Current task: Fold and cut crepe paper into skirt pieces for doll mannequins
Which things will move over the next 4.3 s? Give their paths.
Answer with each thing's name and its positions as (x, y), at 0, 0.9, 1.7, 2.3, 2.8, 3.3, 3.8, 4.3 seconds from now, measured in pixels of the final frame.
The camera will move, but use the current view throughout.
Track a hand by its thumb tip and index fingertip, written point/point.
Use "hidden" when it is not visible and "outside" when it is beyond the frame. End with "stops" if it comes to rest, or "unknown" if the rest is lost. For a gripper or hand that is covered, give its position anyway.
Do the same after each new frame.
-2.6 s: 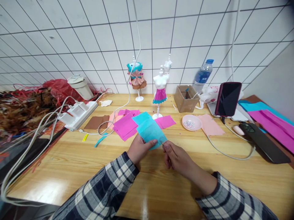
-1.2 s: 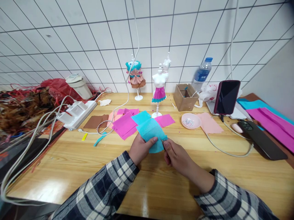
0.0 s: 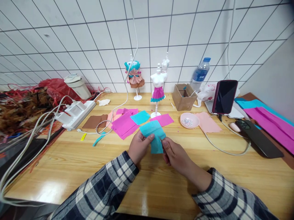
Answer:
turquoise crepe paper sheet: (154, 135) (157, 140) (155, 139) (154, 138) (156, 141) (154, 141) (154, 139) (155, 142)
left hand: (156, 134)/(153, 129) (157, 135)/(158, 132) (154, 133)/(157, 135) (155, 132)/(156, 134) (159, 136)/(159, 135) (154, 132)/(156, 132) (154, 132)/(156, 131) (158, 135)/(158, 137)

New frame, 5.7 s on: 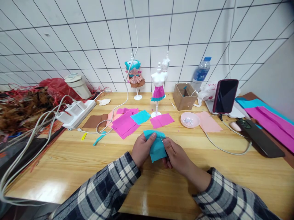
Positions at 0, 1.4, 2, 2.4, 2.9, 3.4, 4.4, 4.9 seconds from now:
black-handled thread snips: (163, 141) (165, 143) (164, 146) (164, 147) (163, 139) (163, 139) (164, 142) (163, 142)

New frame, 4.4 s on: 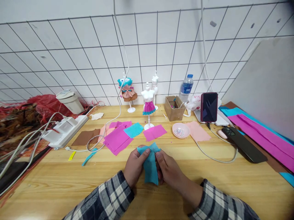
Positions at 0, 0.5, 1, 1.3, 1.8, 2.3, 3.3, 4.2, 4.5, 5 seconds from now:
turquoise crepe paper sheet: (150, 162) (151, 164) (152, 164) (152, 168) (152, 167) (150, 164) (151, 165) (140, 169) (145, 170) (147, 167)
black-handled thread snips: (156, 157) (156, 157) (157, 156) (162, 145) (163, 152) (159, 155) (158, 151) (190, 148) stops
short turquoise paper offcut: hidden hidden hidden hidden hidden (166, 147) (167, 147) (165, 146) (169, 150) (155, 157)
left hand: (150, 149)/(150, 154) (151, 149)/(150, 154) (152, 150)/(150, 156) (158, 157)/(152, 161) (158, 158)/(158, 162) (153, 150)/(153, 157) (155, 152)/(155, 157) (147, 160)/(148, 157) (147, 158)/(145, 140) (151, 147)/(149, 150)
right hand: (156, 152)/(155, 163) (156, 153)/(155, 163) (157, 150)/(157, 161) (162, 146)/(158, 148) (157, 155)/(160, 158) (158, 152)/(159, 161) (159, 151)/(160, 159) (164, 155)/(167, 141) (167, 147)/(165, 151) (157, 159)/(156, 150)

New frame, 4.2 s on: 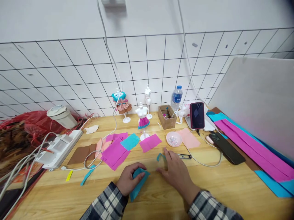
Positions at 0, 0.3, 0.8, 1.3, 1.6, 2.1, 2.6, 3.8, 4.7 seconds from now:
turquoise crepe paper sheet: (139, 182) (144, 183) (146, 180) (146, 180) (146, 180) (146, 180) (150, 182) (151, 177) (149, 176)
short turquoise paper offcut: (161, 158) (165, 161) (153, 172) (107, 144) (116, 138) (116, 142) stops
left hand: (145, 174)/(146, 171) (146, 173)/(143, 155) (148, 163)/(147, 166) (106, 142)/(106, 139) (119, 137)/(120, 135) (132, 192)/(139, 181) (144, 204)/(149, 195) (144, 184)/(146, 183) (141, 179)/(139, 179)
right hand: (161, 166)/(163, 152) (163, 159)/(162, 163) (154, 174)/(153, 164) (163, 171)/(160, 169) (161, 169)/(159, 169) (168, 157)/(168, 160) (169, 118)/(169, 110) (158, 181)/(158, 182) (156, 170)/(159, 171)

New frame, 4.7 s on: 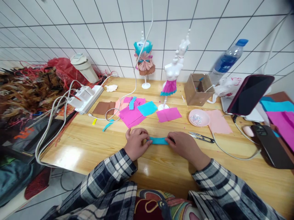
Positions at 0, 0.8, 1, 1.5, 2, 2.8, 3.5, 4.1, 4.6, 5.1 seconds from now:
left hand: (151, 142)/(149, 141) (155, 143)/(156, 133) (168, 164)/(168, 141) (169, 167)/(166, 140) (169, 167)/(167, 140) (169, 166)/(166, 140) (168, 162)/(167, 139) (159, 158)/(154, 136) (145, 149)/(142, 132) (152, 136)/(153, 133)
right hand: (167, 139)/(170, 141) (167, 137)/(170, 140) (167, 137)/(169, 140) (169, 138)/(170, 137) (172, 138)/(171, 129) (171, 138)/(171, 127) (176, 151)/(173, 138) (171, 155)/(166, 140) (173, 151)/(169, 137) (175, 138)/(176, 138)

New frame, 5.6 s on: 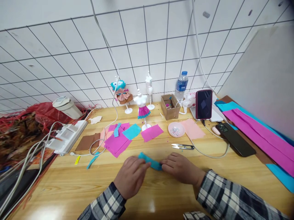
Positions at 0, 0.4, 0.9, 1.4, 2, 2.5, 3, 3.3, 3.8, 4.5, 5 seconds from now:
turquoise crepe paper sheet: (151, 162) (157, 169) (152, 166) (150, 166) (144, 148) (146, 145) (152, 156) (157, 159) (157, 160) stops
black-handled thread snips: (183, 147) (183, 147) (183, 147) (183, 147) (183, 147) (183, 147) (183, 147) (182, 148) (159, 154) stops
left hand: (143, 171)/(151, 163) (151, 171)/(152, 173) (150, 172)/(151, 172) (145, 179)/(149, 172) (126, 160)/(129, 148) (145, 153)/(145, 140) (159, 182)/(158, 164) (159, 185)/(157, 162) (160, 187)/(158, 162) (137, 165)/(138, 156) (99, 156)/(99, 155)
right hand: (165, 168)/(163, 169) (168, 175)/(166, 176) (158, 170)/(154, 171) (158, 171)/(155, 163) (148, 155)/(143, 144) (154, 147)/(154, 147) (156, 155)/(156, 153) (186, 146)/(184, 142) (163, 152)/(160, 153) (170, 147)/(169, 140) (174, 148)/(172, 146)

